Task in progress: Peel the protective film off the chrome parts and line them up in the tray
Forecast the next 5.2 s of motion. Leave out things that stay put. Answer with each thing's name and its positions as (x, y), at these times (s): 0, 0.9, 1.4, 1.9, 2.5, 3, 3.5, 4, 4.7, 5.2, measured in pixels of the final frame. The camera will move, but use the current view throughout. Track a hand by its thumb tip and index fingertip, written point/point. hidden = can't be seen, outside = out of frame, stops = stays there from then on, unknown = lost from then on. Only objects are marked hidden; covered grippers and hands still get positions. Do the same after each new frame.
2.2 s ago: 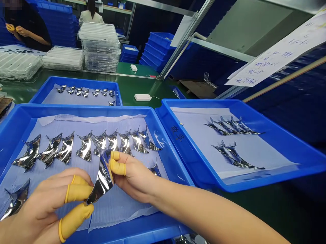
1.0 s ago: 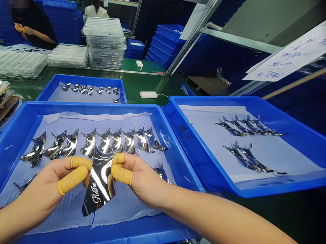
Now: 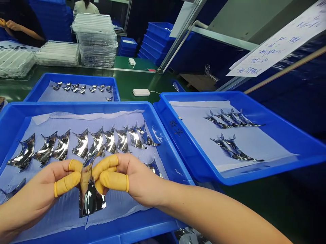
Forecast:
curved chrome part with logo: (91, 188) (82, 189) (119, 181) (118, 186) (123, 195) stops
curved chrome part with logo: (13, 191) (13, 191) (13, 191) (13, 191) outside hidden hidden (74, 191) (80, 187) (82, 184)
left hand: (83, 174)/(90, 178) (76, 190)/(77, 192) unknown
right hand: (97, 180)/(96, 181) (86, 187)/(97, 181) (115, 173)/(118, 175) (116, 177)/(124, 182) (111, 163)/(117, 169) (90, 195)/(83, 190) (79, 219)/(88, 233) (89, 213)/(91, 226) (92, 201)/(94, 212) (92, 207)/(99, 217)

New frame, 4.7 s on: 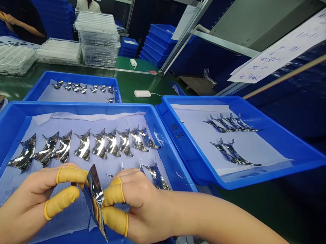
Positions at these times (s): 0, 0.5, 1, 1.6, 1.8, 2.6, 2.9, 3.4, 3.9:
curved chrome part with logo: (96, 200) (97, 195) (98, 195) (95, 191) (98, 190) (90, 186) (91, 189) (91, 180) (88, 188)
right hand: (100, 209)/(101, 219) (99, 214)/(107, 225) (107, 199)/(115, 210) (108, 177)/(115, 177) (102, 171)/(108, 172) (92, 189)/(103, 182) (98, 183)/(91, 184) (96, 188)/(99, 182) (97, 182)/(96, 185)

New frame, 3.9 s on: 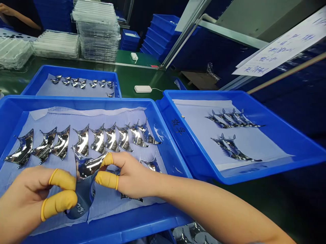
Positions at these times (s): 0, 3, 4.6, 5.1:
curved chrome part with logo: (85, 183) hidden (101, 183) (101, 183)
curved chrome part with logo: (226, 148) (194, 112) (16, 161) outside
curved chrome part with logo: (238, 151) (286, 157) hidden hidden
left hand: (75, 195)/(74, 202) (199, 102)/(189, 101) (29, 119)/(33, 121) outside
right hand: (94, 177)/(94, 180) (249, 145)/(247, 140) unknown

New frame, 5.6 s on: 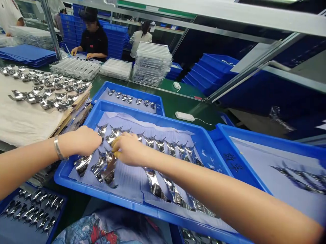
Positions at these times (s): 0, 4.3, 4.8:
curved chrome part with logo: (109, 170) (141, 182) hidden
right hand: (120, 153)/(117, 158) (191, 168)/(186, 162) (314, 242)/(299, 228)

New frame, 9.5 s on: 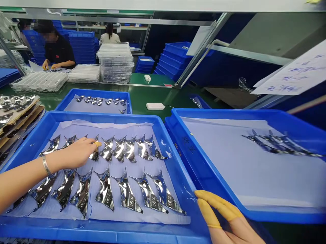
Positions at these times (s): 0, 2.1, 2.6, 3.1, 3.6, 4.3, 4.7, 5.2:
pointed chrome part: (155, 149) (163, 146) (227, 134) (210, 134) (195, 134) stops
pointed chrome part: (143, 149) (143, 149) (143, 149) (143, 149) (147, 150) (168, 149) (148, 156) (148, 156)
pointed chrome part: (130, 150) (130, 150) (130, 150) (130, 150) (130, 153) (138, 150) (140, 153) (124, 151)
pointed chrome part: (119, 149) (119, 149) (119, 149) (119, 149) (119, 149) (119, 149) (119, 149) (108, 149)

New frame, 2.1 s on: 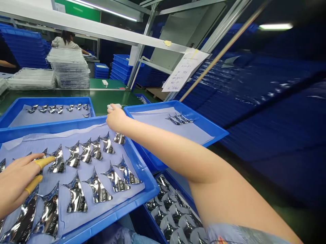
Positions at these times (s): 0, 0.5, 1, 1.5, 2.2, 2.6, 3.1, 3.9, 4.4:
pointed chrome part: (120, 138) (154, 119) (147, 121) (140, 123) (140, 123) (140, 123) (140, 123) hidden hidden
pointed chrome part: (107, 144) (107, 144) (107, 144) (110, 145) (121, 138) (104, 147) stops
pointed chrome part: (96, 149) (96, 149) (96, 149) (97, 151) (104, 147) (106, 149) (92, 152) (103, 146) (103, 146)
pointed chrome part: (86, 152) (86, 152) (86, 152) (86, 152) (86, 152) (86, 152) (75, 155) (91, 150) (91, 150)
right hand: (112, 122)/(111, 125) (151, 114)/(151, 110) (121, 119)/(118, 119) (106, 137)/(106, 136) (112, 129)/(112, 132) (105, 135)/(104, 136) (90, 143)/(91, 142) (105, 145)/(102, 142) (131, 152)/(129, 146)

